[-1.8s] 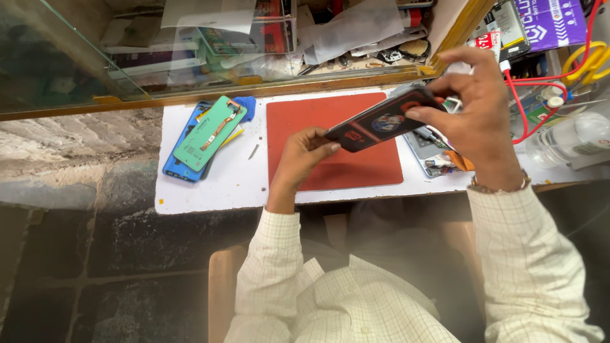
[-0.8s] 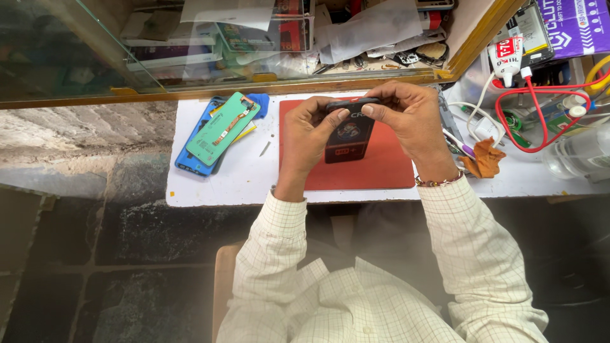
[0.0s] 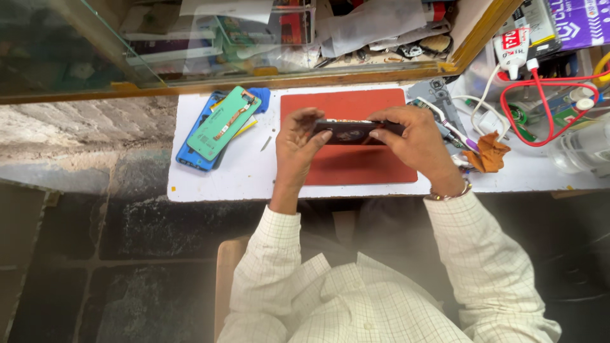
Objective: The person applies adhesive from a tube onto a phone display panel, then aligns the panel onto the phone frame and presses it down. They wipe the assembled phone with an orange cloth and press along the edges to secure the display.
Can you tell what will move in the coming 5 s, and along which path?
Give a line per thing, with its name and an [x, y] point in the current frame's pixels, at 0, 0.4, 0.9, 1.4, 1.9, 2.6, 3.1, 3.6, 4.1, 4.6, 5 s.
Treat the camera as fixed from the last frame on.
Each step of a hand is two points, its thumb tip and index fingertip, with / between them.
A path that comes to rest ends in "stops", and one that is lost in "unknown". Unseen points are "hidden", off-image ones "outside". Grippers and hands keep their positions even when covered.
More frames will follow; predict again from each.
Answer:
left hand: [326, 134]/[316, 115] [330, 139]/[327, 130] stops
right hand: [374, 134]/[373, 119] [364, 141]/[364, 130] [340, 137]/[343, 130] [338, 138]/[341, 132] [394, 114]/[390, 114] [406, 108]/[398, 134] [442, 124]/[417, 151] [386, 145]/[374, 152] [342, 135]/[347, 128] [356, 134]/[357, 126] [364, 133]/[365, 127]

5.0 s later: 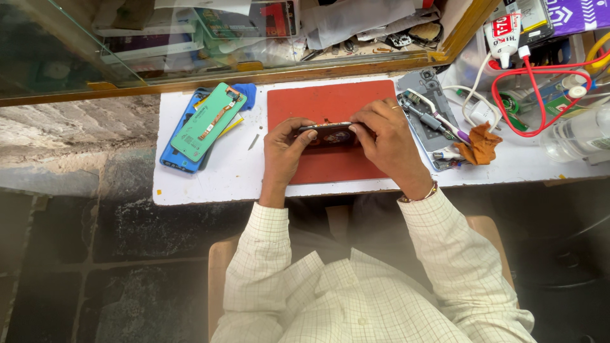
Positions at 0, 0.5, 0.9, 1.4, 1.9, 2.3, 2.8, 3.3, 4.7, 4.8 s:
black phone with printed screen film: [348, 133] [348, 133] [348, 131] [354, 135] [358, 129] [358, 127] [355, 119] [354, 118] [357, 120] [357, 122]
left hand: [315, 133]/[313, 124] [314, 133]/[313, 124] [313, 133]/[311, 124] [347, 123]/[343, 100] [346, 109]/[349, 97] [346, 105]/[348, 95] [349, 92]/[351, 79] [350, 80]/[356, 72] [353, 84]/[361, 77] [354, 84]/[362, 78]
right hand: [354, 127]/[355, 122] [373, 126]/[375, 116] [390, 121]/[393, 112] [348, 123]/[340, 105] [356, 112]/[360, 100] [367, 108]/[371, 96] [372, 92]/[374, 81] [365, 82]/[374, 73] [356, 134]/[371, 86] [357, 133]/[371, 85]

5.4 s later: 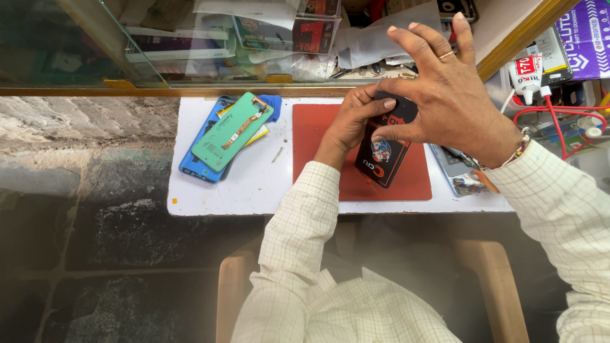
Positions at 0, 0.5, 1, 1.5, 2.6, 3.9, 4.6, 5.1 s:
black phone with printed screen film: [386, 140] [389, 139] [388, 138] [390, 139] [389, 138] [393, 145] [382, 119] [384, 141]
left hand: [391, 102]/[399, 93] [392, 103]/[401, 96] [393, 102]/[399, 94] [394, 105]/[401, 97] [393, 105]/[399, 96] [399, 114]/[402, 106] [362, 89]/[361, 80] [351, 139]/[349, 122]
right hand: [377, 138]/[385, 92] [411, 168]/[423, 110] [387, 149]/[390, 90] [415, 169]/[421, 106] [410, 171]/[410, 101] [378, 90]/[389, 65] [407, 144]/[417, 124] [415, 141]/[420, 128]

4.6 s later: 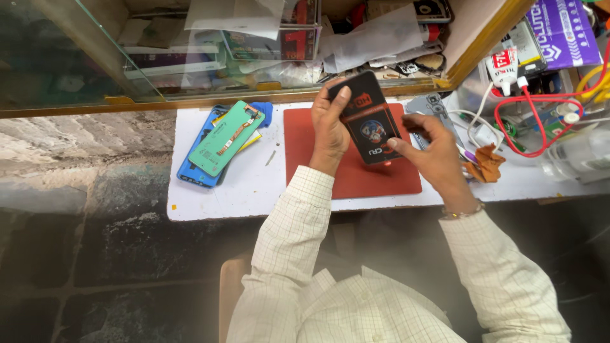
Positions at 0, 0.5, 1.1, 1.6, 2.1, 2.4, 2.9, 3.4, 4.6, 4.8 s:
black phone with printed screen film: [367, 118] [372, 139] [364, 135] stops
left hand: [346, 91]/[345, 83] [340, 139]/[336, 123] [333, 131]/[331, 124] stops
right hand: [392, 141]/[401, 121] [402, 138]/[406, 125] [396, 124]/[411, 100] [392, 139]/[394, 112] [339, 149]/[325, 121] [364, 145]/[353, 116] [383, 142]/[376, 111] [358, 145]/[344, 117] [342, 149]/[358, 114] [402, 133]/[418, 107]

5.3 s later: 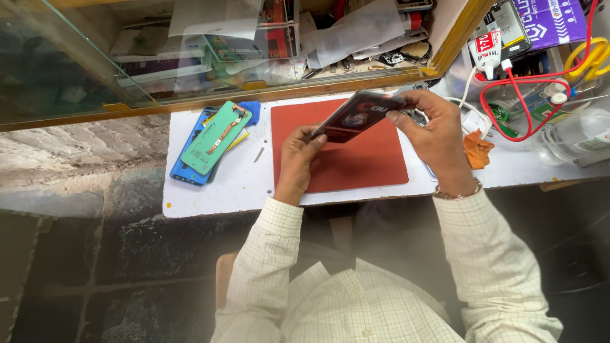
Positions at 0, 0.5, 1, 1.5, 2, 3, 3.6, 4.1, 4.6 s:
black phone with printed screen film: [357, 116] [355, 123] [355, 121] [349, 123] [350, 123] [333, 147] [325, 145] [325, 143] [333, 143]
orange cloth: [477, 150] [477, 150] [477, 150] [477, 150] [477, 150] [466, 150] [501, 136] [536, 148] [403, 129]
left hand: [325, 137]/[321, 128] [348, 106]/[348, 92] [344, 109]/[345, 96] [344, 109]/[343, 95] [343, 109]/[342, 96] [304, 150]/[300, 137] [300, 151]/[294, 136] [299, 150]/[294, 135] [306, 152]/[302, 136]
right hand: [392, 117]/[394, 103] [379, 107]/[381, 90] [339, 99]/[371, 94] [368, 100]/[365, 92] [381, 86]/[369, 90] [477, 153]/[496, 148] [510, 128]/[517, 125] [561, 162]/[537, 145] [407, 134]/[411, 130]

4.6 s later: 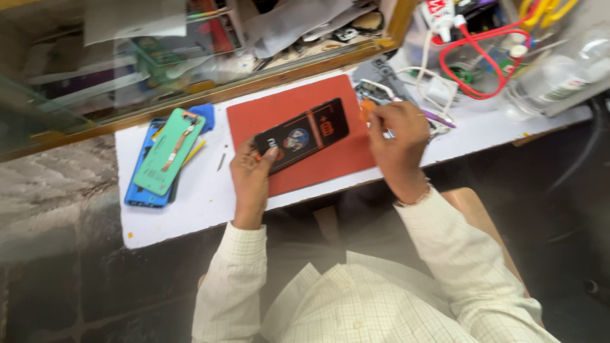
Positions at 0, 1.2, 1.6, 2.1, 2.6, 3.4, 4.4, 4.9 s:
black phone with printed screen film: [301, 136] [304, 139] [304, 139] [304, 140] [303, 140] [303, 140] [310, 131] [311, 115]
orange cloth: [370, 111] [316, 108] [320, 104] [313, 105] [314, 104] [331, 97] [306, 111] [329, 84]
left hand: [274, 150]/[267, 134] [280, 153]/[275, 135] [280, 153]/[276, 136] [280, 153]/[274, 137] [280, 154]/[275, 137] [278, 153]/[273, 137] [313, 129]/[314, 107] [312, 113]/[310, 92]
right hand: [375, 114]/[378, 109] [327, 124]/[312, 100] [333, 115]/[315, 92] [322, 120]/[311, 106] [326, 118]/[309, 104] [343, 108]/[335, 94] [329, 113]/[318, 100] [336, 98]/[338, 80]

